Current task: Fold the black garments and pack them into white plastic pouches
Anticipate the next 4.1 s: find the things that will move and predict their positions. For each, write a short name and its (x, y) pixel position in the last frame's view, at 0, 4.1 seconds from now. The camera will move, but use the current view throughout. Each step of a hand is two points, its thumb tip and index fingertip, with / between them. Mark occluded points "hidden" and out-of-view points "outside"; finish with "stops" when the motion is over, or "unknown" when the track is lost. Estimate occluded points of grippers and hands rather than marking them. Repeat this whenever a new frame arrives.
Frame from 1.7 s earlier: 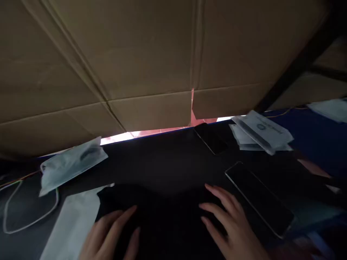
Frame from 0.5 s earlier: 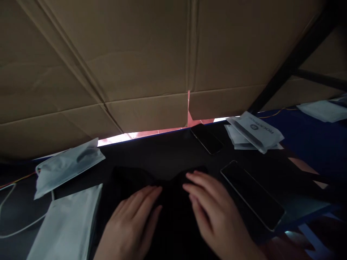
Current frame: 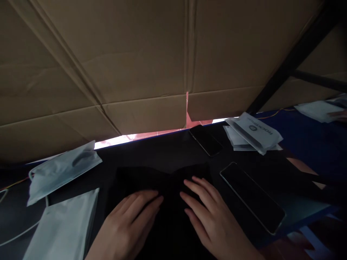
black garment: (165, 209) (183, 212)
left hand: (154, 211)/(165, 197) (175, 223)/(177, 194)
right hand: (190, 207)/(178, 193) (199, 225)/(188, 201)

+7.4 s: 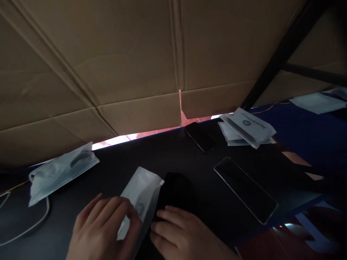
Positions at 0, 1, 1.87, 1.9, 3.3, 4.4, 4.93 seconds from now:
black garment: (176, 201) (178, 198) (168, 205) (168, 201) (164, 212) (167, 226) (157, 222)
white plastic zip pouch: (136, 209) (142, 212) (137, 216) (136, 216) (134, 228) (144, 229) (149, 228)
left hand: (134, 215)/(135, 217) (148, 208)/(150, 210) (143, 216)/(147, 219) (143, 215)/(146, 218) (146, 244)/(147, 204) (152, 245)/(150, 200) (161, 254)/(159, 201)
right hand: (156, 240)/(152, 236) (163, 212)/(156, 204) (159, 247)/(149, 240) (164, 239)/(152, 231) outside (172, 224)/(166, 206) (145, 230)/(144, 199)

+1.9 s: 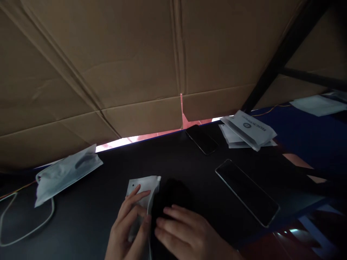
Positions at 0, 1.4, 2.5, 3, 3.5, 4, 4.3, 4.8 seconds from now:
black garment: (171, 202) (167, 213) (170, 227) (161, 223) (155, 219) (156, 220) (155, 218) (161, 231)
white plastic zip pouch: (140, 217) (138, 227) (148, 228) (153, 228) (151, 227) (152, 227) (153, 227) (155, 229)
left hand: (146, 216)/(150, 219) (149, 245)/(151, 205) (155, 245)/(153, 200) (164, 254)/(162, 202) (151, 224)/(152, 194) (151, 218)/(147, 192) (149, 225)/(147, 196) (178, 181)/(173, 174)
right hand: (167, 240)/(155, 232) outside (175, 225)/(169, 207) (149, 231)/(148, 200) outside/(175, 240) (182, 245)/(179, 234) (182, 257)/outside (173, 178)/(169, 185)

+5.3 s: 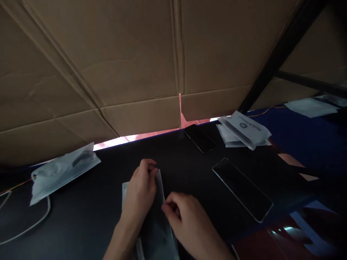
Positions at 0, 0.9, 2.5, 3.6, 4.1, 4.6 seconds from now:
black garment: (155, 227) hidden (149, 203) (138, 205) hidden hidden
white plastic zip pouch: (151, 220) (101, 216) (147, 208) (134, 215) (137, 222) hidden
left hand: (162, 170)/(156, 163) (144, 215)/(146, 187) (139, 222)/(151, 203) (140, 242)/(151, 233) unknown
right hand: (166, 205)/(163, 213) (180, 215)/(170, 192) (169, 241)/(159, 236) (150, 249)/(156, 246) (161, 191)/(165, 198) (170, 201)/(166, 180)

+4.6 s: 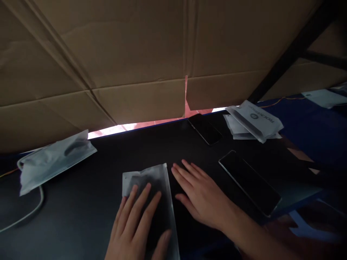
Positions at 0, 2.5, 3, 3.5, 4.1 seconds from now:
black garment: hidden (143, 218) (156, 219) (152, 209) (143, 204)
right hand: (173, 195)/(169, 172) (233, 229)/(228, 242) (202, 181)/(199, 186) (175, 197)/(168, 174) (174, 222)/(170, 185)

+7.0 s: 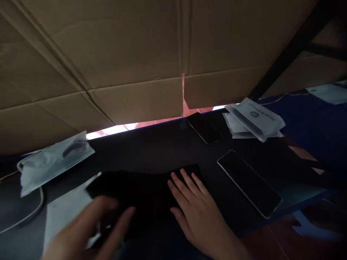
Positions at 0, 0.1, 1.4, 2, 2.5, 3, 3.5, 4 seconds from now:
black garment: (149, 202) (158, 199) (173, 204) (175, 200) (175, 200) (174, 197) (176, 198) (178, 202)
white plastic zip pouch: (70, 213) (70, 213) (70, 213) (70, 213) (120, 220) (136, 217) (140, 219) (138, 220)
right hand: (173, 205)/(166, 183) (173, 205)/(166, 183) (198, 201)/(187, 184) (187, 211)/(173, 195) (181, 214)/(159, 199) (171, 216)/(155, 201) (172, 213)/(159, 191) (183, 208)/(171, 192)

